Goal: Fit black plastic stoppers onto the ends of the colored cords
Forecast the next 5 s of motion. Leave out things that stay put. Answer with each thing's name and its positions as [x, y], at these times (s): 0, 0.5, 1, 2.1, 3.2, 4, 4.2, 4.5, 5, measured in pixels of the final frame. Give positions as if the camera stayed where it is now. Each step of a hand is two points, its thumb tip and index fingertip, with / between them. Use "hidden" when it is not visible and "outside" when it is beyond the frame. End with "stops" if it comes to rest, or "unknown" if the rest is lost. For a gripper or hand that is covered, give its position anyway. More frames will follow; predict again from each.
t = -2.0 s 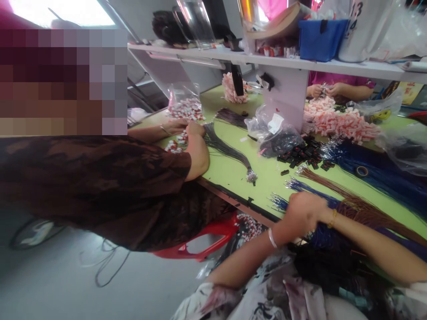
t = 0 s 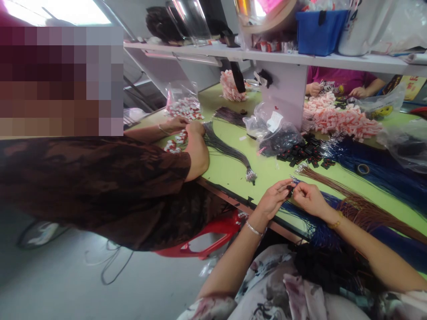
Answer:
thin blue cord: [302, 204] [302, 204] [304, 204] [301, 214] [310, 203] hidden hidden hidden hidden
right hand: [295, 194]/[298, 199] [295, 194]/[298, 198] [296, 192]/[299, 197] [308, 183]/[309, 185] [308, 175]/[310, 178] [300, 191]/[301, 193] stops

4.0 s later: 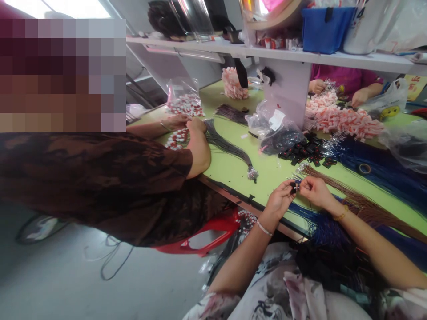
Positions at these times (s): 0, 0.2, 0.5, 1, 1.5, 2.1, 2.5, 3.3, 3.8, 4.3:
left hand: [293, 188]/[293, 182] [294, 188]/[294, 182] [296, 189]/[293, 183] [297, 187]/[295, 183] [298, 185]/[296, 182] [299, 185]/[297, 182] [299, 187]/[296, 182] [299, 188]/[297, 183] [302, 189]/[300, 185] [348, 263]/[366, 260]
right hand: [302, 190]/[303, 192] [301, 190]/[303, 192] [301, 190]/[302, 192] [301, 190]/[302, 193] [322, 172]/[322, 175] [320, 169]/[320, 172] [307, 174]/[307, 177] [305, 187]/[308, 191] [305, 190]/[306, 194] [296, 203]/[301, 202]

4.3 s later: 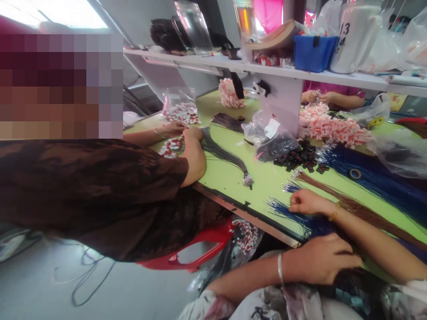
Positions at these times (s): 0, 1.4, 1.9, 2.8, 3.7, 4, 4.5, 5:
black plastic stopper: hidden [276, 177] [282, 189] [283, 193] [276, 200] [278, 197] [288, 195] [288, 195]
thin blue cord: hidden [293, 191] [294, 197] [293, 203] [292, 210] [294, 205] hidden hidden
left hand: [342, 265]/[358, 261] [277, 176]/[276, 171] [281, 191]/[281, 185] [284, 194]/[281, 191] [276, 204]/[276, 197] [279, 198]/[278, 192] [288, 196]/[287, 190] [288, 197]/[287, 191]
right hand: [291, 208]/[296, 208] [287, 188]/[288, 191] [291, 194]/[290, 195] [288, 198]/[287, 200] [301, 201]/[302, 204] [298, 193]/[299, 196] [295, 197]/[296, 201] [296, 199]/[297, 203]

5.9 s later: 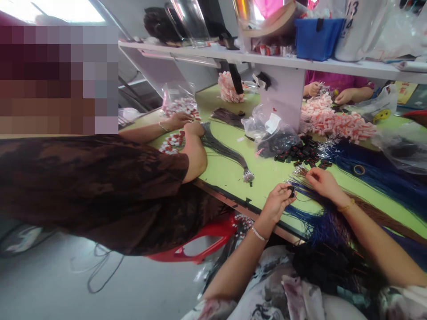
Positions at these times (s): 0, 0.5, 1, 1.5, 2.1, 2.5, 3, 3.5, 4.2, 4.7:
left hand: [294, 191]/[290, 188] [294, 189]/[292, 186] [296, 188]/[293, 185] [296, 188]/[293, 185] [295, 189]/[293, 185] [295, 189]/[292, 185] [299, 192]/[295, 186] [299, 191]/[295, 186] [322, 214]/[327, 207] [283, 159]/[284, 156]
right hand: [308, 180]/[307, 182] [316, 176]/[317, 179] [309, 169]/[308, 172] [306, 172]/[306, 174] [302, 188]/[304, 191] [302, 189]/[304, 191] [302, 190]/[303, 194] [302, 189]/[303, 195] [292, 211]/[295, 208] [294, 206]/[298, 207]

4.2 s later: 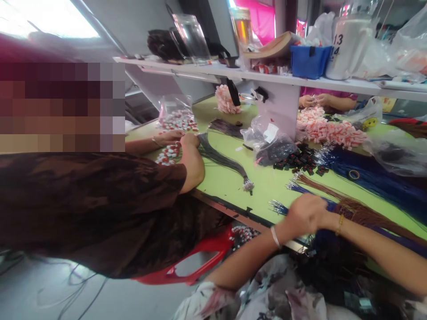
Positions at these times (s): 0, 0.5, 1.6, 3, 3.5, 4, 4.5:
black plastic stopper: hidden hidden [281, 189] [290, 198] [289, 199] [292, 195] [292, 196]
thin blue cord: hidden hidden [294, 197] [300, 204] [303, 205] hidden hidden
left hand: [322, 217]/[327, 210] [282, 166]/[283, 163] [281, 188]/[281, 183] [293, 196]/[290, 194] [291, 197]/[289, 194] [293, 193]/[292, 191] [291, 193]/[291, 191]
right hand: [293, 217]/[296, 214] [295, 212]/[298, 213] [291, 193]/[293, 196] [296, 201]/[298, 206] [306, 188]/[307, 190] [301, 185]/[303, 189] [298, 194]/[298, 197]

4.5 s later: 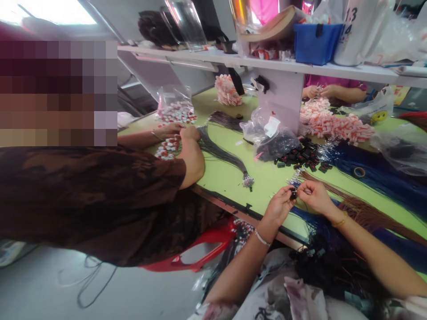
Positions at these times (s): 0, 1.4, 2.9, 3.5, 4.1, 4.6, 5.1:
black plastic stopper: [294, 194] [294, 192] [295, 193] [299, 193] [300, 193] [305, 196] hidden
left hand: [293, 192]/[293, 188] [294, 191]/[292, 189] [296, 193]/[294, 190] [298, 192]/[296, 189] [302, 194]/[299, 191] [309, 204]/[309, 198] [303, 188]/[307, 182]
right hand: [299, 193]/[300, 195] [301, 194]/[302, 196] [312, 170]/[311, 172] [306, 193]/[307, 196] [305, 195]/[307, 199] [307, 190]/[309, 196] [294, 207]/[297, 209]

